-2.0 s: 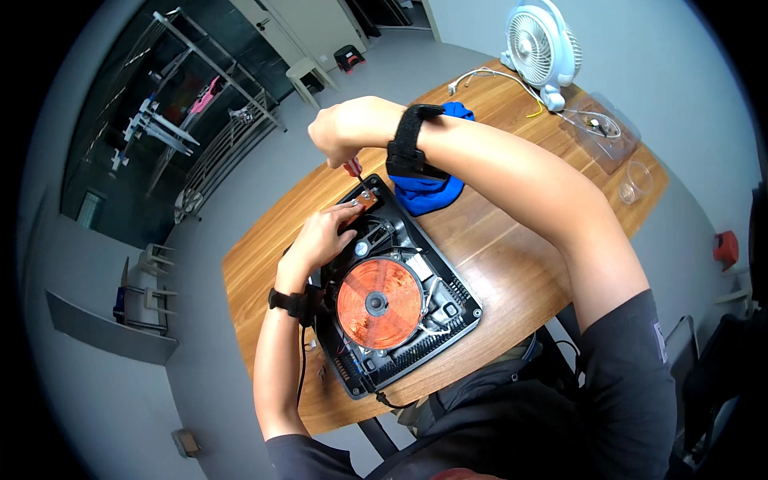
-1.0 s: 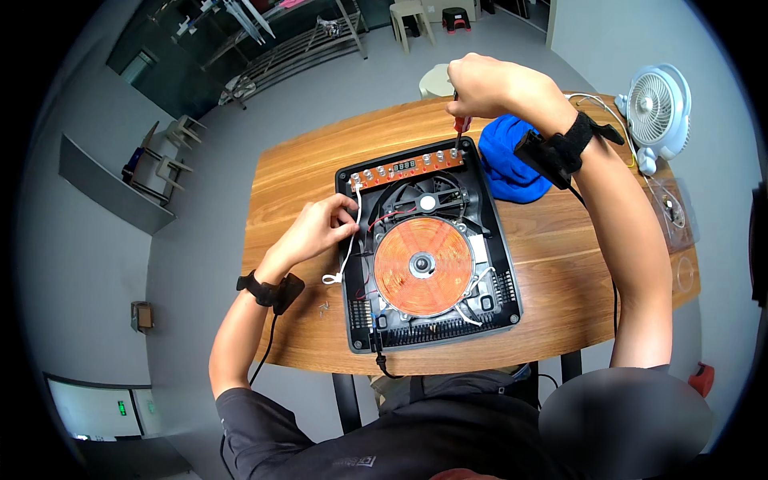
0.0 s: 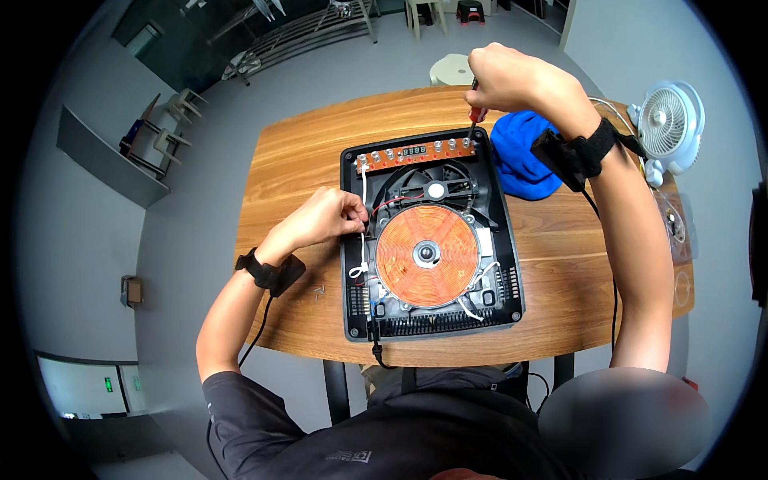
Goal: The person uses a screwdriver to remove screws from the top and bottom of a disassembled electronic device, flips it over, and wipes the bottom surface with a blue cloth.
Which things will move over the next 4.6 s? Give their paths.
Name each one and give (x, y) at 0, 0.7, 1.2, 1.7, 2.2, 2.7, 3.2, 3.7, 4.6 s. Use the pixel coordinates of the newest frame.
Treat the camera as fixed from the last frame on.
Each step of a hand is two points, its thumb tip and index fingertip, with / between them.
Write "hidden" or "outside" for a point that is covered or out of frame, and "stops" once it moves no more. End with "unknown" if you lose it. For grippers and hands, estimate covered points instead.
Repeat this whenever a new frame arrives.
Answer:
screwdriver with stars-and-stripes handle: (478, 114) (475, 113) (479, 110) (481, 108) (482, 109) (483, 109) (482, 110) (475, 116) (558, 147)
white ribbon cable: (364, 230) (368, 226) (366, 213) stops
left hand: (361, 228)/(361, 220) (364, 225)/(370, 205) (369, 270)/(369, 259) (373, 265)/(366, 263) (377, 263)/(369, 264) (377, 263)/(371, 264) (378, 264)/(372, 264) (377, 263)/(370, 261) (377, 262)/(366, 259)
right hand: (475, 93)/(491, 92) (472, 90)/(490, 86) (477, 86)/(500, 82) (477, 87)/(497, 78) (477, 88)/(499, 80) (478, 86)/(498, 79) (478, 89)/(497, 78) (473, 110)/(491, 95) (561, 156)/(576, 150)

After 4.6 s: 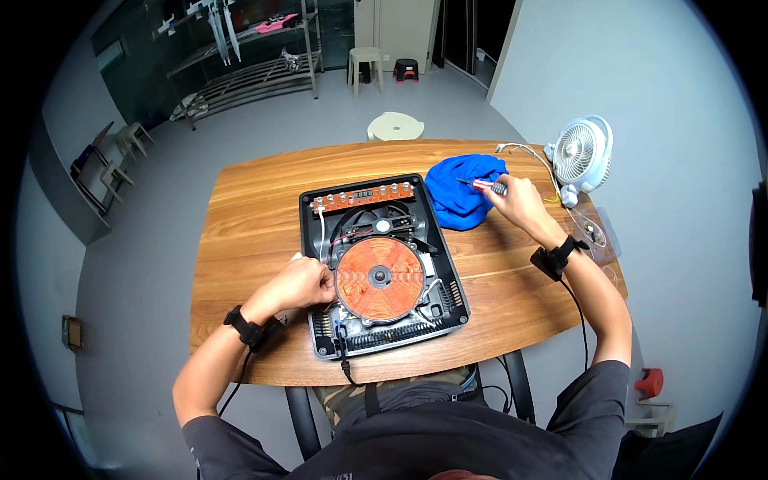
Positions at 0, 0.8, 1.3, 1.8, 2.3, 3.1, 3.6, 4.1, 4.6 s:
screwdriver with stars-and-stripes handle: (482, 185) (478, 218) (467, 206) (481, 217) stops
black induction cooker base housing with copper coil: (379, 264) (379, 264) (379, 264) (380, 263) (380, 265) (489, 247) (475, 238) (463, 235) (374, 236)
left hand: (332, 293)/(322, 291) (334, 292)/(326, 290) (293, 268)/(285, 273) (318, 279)/(304, 294) (320, 288)/(305, 297) (426, 275)/(411, 285) (419, 280)/(391, 286) (414, 217)/(409, 225) (345, 174)/(340, 196)
right hand: (485, 192)/(498, 186) (472, 240)/(492, 234) (457, 228)/(474, 234) (442, 240)/(451, 246) (440, 239)/(454, 248) (552, 224)/(565, 238) (519, 191)/(534, 211) (509, 173)/(502, 193) (414, 218)/(408, 214)

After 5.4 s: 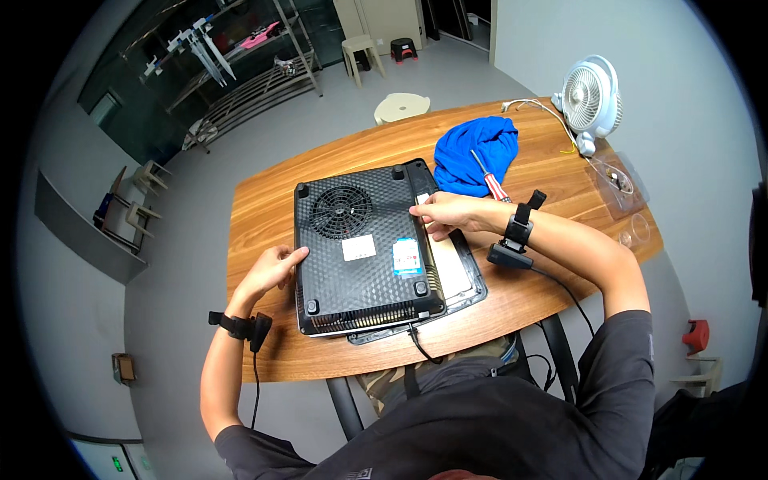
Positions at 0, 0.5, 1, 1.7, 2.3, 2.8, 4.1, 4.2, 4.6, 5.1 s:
black induction cooker base housing with copper coil: (365, 247) (366, 250) (366, 249) (384, 246) (389, 249) (387, 249) stops
flat cooker top panel with black frame: (452, 269) (452, 269) (452, 269) (452, 269) (452, 269) (414, 327) (407, 329) (407, 324) (409, 319) (408, 316)
left hand: (306, 248)/(298, 262) (305, 241)/(299, 244) (301, 234)/(303, 242) (322, 243)/(315, 250) (326, 249)/(315, 245) (326, 250)/(316, 246) (332, 246)/(324, 254) (328, 245)/(320, 254) (328, 240)/(315, 261) (328, 237)/(313, 257)
right hand: (408, 212)/(416, 221) (408, 210)/(414, 225) (414, 210)/(415, 226) (425, 208)/(434, 212) (425, 216)/(433, 215) (426, 216)/(432, 218) (429, 217)/(434, 220) (424, 216)/(430, 220) (414, 214)/(426, 211) (415, 215)/(428, 206)

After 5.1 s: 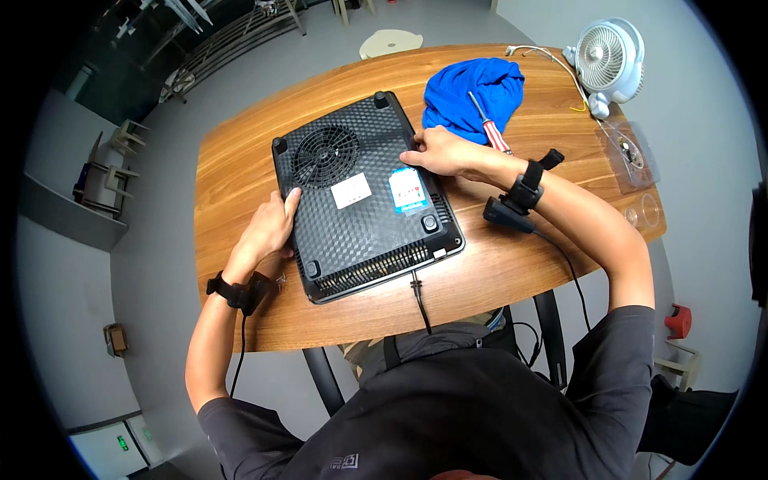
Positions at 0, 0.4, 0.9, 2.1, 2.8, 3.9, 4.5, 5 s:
flat cooker top panel with black frame: (389, 278) (373, 282) stops
black power cord: (421, 305) (421, 305) (419, 313) (455, 298) stops
left hand: (298, 185)/(284, 209) (297, 193)/(273, 183) (406, 220)/(433, 185) (410, 259)/(449, 217) (349, 276)/(384, 194) (327, 283)/(370, 210) (337, 282)/(367, 211) (269, 261)/(271, 249)
right hand: (401, 160)/(416, 151) (428, 215)/(426, 203) (430, 292)/(420, 288) (464, 282)/(460, 276) (455, 230)/(406, 169) (456, 235)/(388, 223) stops

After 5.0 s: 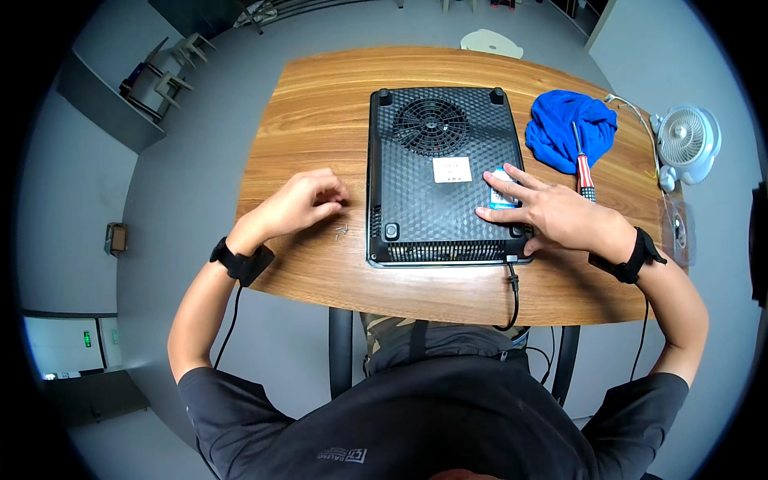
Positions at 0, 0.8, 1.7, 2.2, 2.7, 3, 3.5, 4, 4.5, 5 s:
screwdriver with stars-and-stripes handle: (583, 168) (585, 173) (596, 169) (573, 157) (526, 174) (509, 177) (476, 197) (473, 206) (472, 211) (465, 213)
small metal screw: hidden hidden hidden (343, 233) (345, 232) (352, 227) (366, 218) (384, 207) (390, 213) (392, 217)
left hand: (338, 210)/(345, 198) (350, 227)/(352, 222) (346, 222)/(339, 214) (340, 242)/(335, 229) (338, 240)/(334, 233) (323, 214)/(318, 207) (382, 208)/(383, 207) (378, 203)/(380, 209) (386, 217)/(386, 212) (390, 222)/(392, 210)
right hand: (532, 251)/(480, 214) (577, 193)/(567, 159) (594, 190)/(603, 184) (580, 187)/(582, 173) (542, 207)/(545, 182) (535, 210)/(534, 182) (516, 223)/(513, 193) (515, 228)/(511, 200) (512, 234)/(510, 204) (508, 232)/(501, 200)

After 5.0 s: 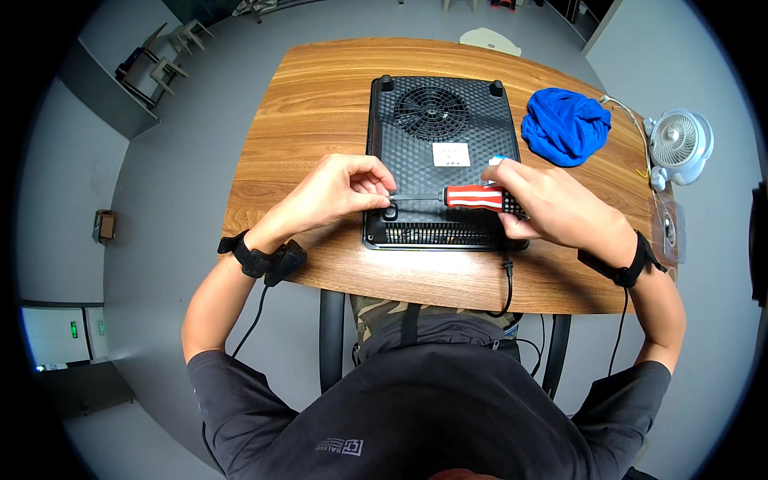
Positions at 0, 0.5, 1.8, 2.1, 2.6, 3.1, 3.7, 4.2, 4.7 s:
screwdriver with stars-and-stripes handle: (462, 197) (444, 187) (351, 227) hidden hidden hidden hidden hidden hidden
small metal screw: (390, 198) (384, 217) hidden hidden hidden hidden hidden hidden hidden
left hand: (388, 203)/(390, 192) (377, 201)/(387, 184) (391, 193)/(416, 147) (391, 203)/(414, 140) (394, 195)/(408, 136) unknown
right hand: (505, 215)/(498, 183) (482, 193)/(463, 156) (356, 229)/(345, 201) (352, 229)/(350, 202) (351, 218)/(350, 195) (349, 222)/(355, 192) (340, 205)/(342, 185) (348, 212)/(350, 184) (344, 219)/(353, 192)

